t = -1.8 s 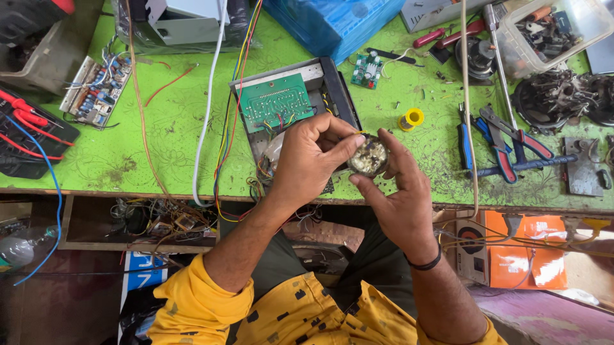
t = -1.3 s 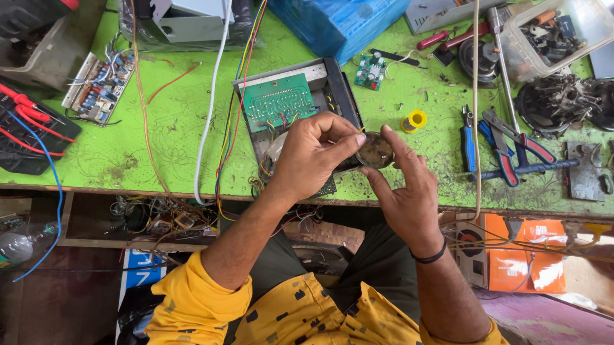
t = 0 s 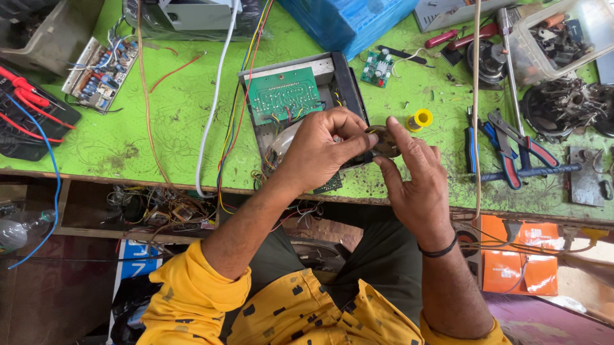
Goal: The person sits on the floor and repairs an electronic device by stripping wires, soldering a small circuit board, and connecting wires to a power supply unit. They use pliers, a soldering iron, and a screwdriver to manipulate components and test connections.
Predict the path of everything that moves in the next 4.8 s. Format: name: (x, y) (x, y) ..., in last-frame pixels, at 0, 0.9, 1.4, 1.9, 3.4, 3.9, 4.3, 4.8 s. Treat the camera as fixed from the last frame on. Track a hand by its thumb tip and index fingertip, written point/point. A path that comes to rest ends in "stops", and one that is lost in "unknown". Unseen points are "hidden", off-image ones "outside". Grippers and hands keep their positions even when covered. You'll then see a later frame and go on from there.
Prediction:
small round flux tin: (384, 142) (417, 160) stops
twisted yellow and dark wire: (340, 101) (321, 96) (314, 118) (318, 108) hidden hidden (318, 116) (321, 117)
small dark green circuit board: (330, 183) (330, 183) (328, 173) (342, 152) (348, 151) stops
left hand: (375, 141)/(365, 142) (310, 117)/(312, 111) (311, 155)/(307, 144) (317, 145)/(312, 137) (316, 168)/(313, 159) (315, 166)/(310, 157) (322, 169)/(317, 160) (325, 171)/(318, 162)
right hand: (377, 161)/(392, 120) (370, 182)/(397, 146) (324, 198)/(329, 156) (332, 173)/(341, 139) (595, 266)/(591, 256) unknown

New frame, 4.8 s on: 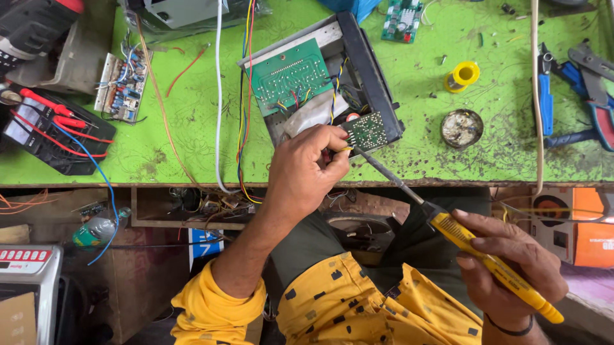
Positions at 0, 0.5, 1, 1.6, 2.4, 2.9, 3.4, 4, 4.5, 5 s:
yellow soldering iron: (465, 240) (467, 233) (462, 232) (466, 227) (478, 240) (488, 239) (462, 233) (459, 228) (463, 228) (539, 230)
right hand: (463, 245)/(483, 237) (465, 243)/(483, 233) (466, 244)/(483, 233) (475, 242)/(486, 225) (484, 259)/(498, 243) (497, 260)/(508, 247) (465, 243)/(480, 234) (463, 238)/(476, 228) (465, 237)/(481, 229) (547, 248)/(559, 235)

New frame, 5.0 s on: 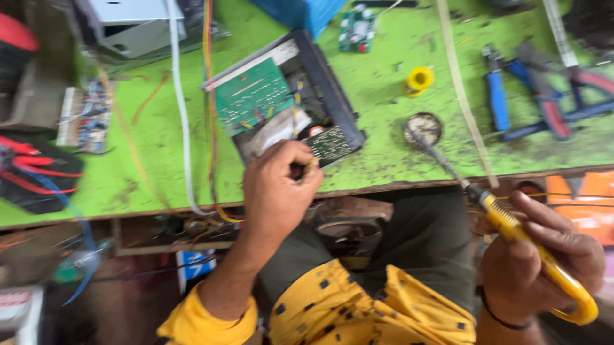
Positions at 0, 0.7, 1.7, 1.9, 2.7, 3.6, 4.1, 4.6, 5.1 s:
yellow soldering iron: (505, 222) (518, 177) (518, 173) (515, 171) (515, 169) (510, 243) (435, 230) stops
right hand: (512, 240)/(524, 225) (531, 185)/(537, 178) (533, 182)/(537, 174) (531, 181)/(534, 173) (531, 178)/(538, 171) (524, 267)/(537, 245) (436, 245)/(457, 235) stops

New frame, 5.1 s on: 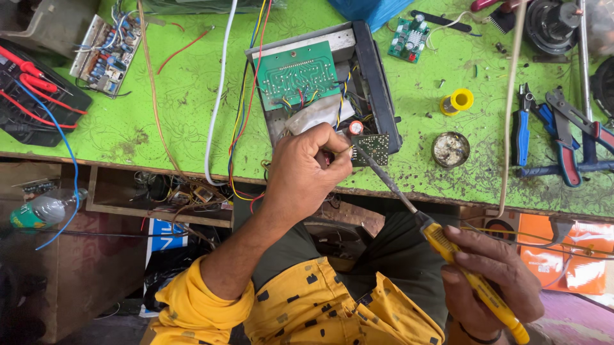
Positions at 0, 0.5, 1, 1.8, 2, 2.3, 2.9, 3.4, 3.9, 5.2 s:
twisted yellow and dark wire: (342, 98) (342, 99) (346, 88) (354, 69) (352, 89) (347, 123) stops
small dark green circuit board: (370, 149) (370, 149) (370, 149) (389, 76) (380, 99) (366, 134) stops
yellow soldering iron: (444, 245) (542, 285) hidden hidden hidden hidden hidden hidden hidden hidden
thin red lead wire: (255, 201) (255, 201) (255, 201) (255, 201) (255, 201) (255, 201) (255, 201) (240, 237) (260, 229) (278, 222)
left hand: (348, 157)/(340, 158) (349, 156)/(341, 155) (337, 146)/(333, 148) (370, 95)/(374, 53) (403, 69)/(404, 52) (327, 133)/(305, 109) (279, 181)/(248, 176) (252, 228)/(261, 224) (292, 227)/(297, 216) (294, 214)/(308, 216)
right hand: (447, 261)/(465, 254) (531, 286)/(543, 274) outside outside (561, 204)/(570, 193) (381, 167)/(410, 132) (365, 161)/(393, 144) (375, 152)/(405, 142) (384, 190)/(384, 178) (355, 249)/(351, 245)

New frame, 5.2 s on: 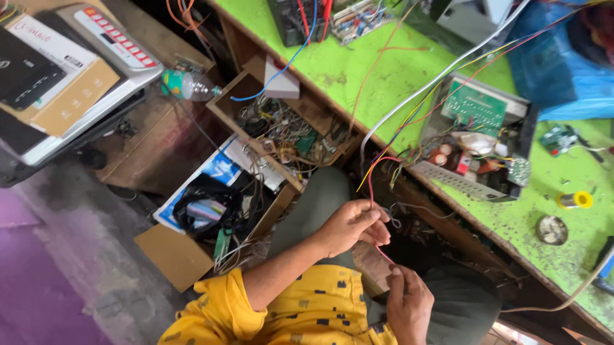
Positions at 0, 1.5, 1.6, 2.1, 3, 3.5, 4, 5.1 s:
thin red lead wire: (372, 203) (363, 192) (363, 192) (363, 192) hidden hidden hidden hidden
left hand: (376, 209)/(384, 219) (388, 334)/(413, 293) (386, 338)/(408, 302) (348, 217)/(338, 193) outside (500, 57)/(503, 7) (505, 24)/outside outside
right hand: (397, 272)/(394, 267) (354, 308)/(353, 292) (350, 309)/(348, 294) (595, 224)/outside outside outside outside outside

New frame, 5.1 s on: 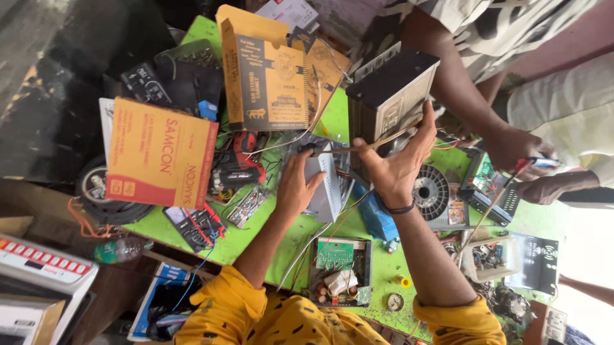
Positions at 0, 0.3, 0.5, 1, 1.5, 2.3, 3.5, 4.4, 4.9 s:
black metal power supply unit: (391, 101) (344, 122) (344, 120) (339, 151) (326, 182) (336, 240) (345, 244) stops
tan power cord: (369, 145) (320, 119) (324, 119) (359, 215) (382, 257) (382, 257) hidden hidden hidden
red and black output wires: hidden hidden hidden (450, 160) (450, 160) (450, 160) (432, 146) (398, 105) (399, 105)
left hand: (330, 169)/(315, 142) (320, 157)/(322, 148) (288, 143)/(292, 130) (308, 255)/(311, 249) (298, 242)/(286, 207) (312, 262)/(307, 258) (451, 151)/(443, 144) (413, 111)/(408, 114) (415, 112)/(408, 112)
right hand: (352, 145)/(430, 104) (331, 159)/(388, 110) (333, 165)/(383, 113) (336, 194)/(385, 141) (335, 227)/(363, 167) (349, 272)/(315, 235) (455, 143)/(450, 140) (440, 128)/(438, 130) (424, 128)/(420, 129)

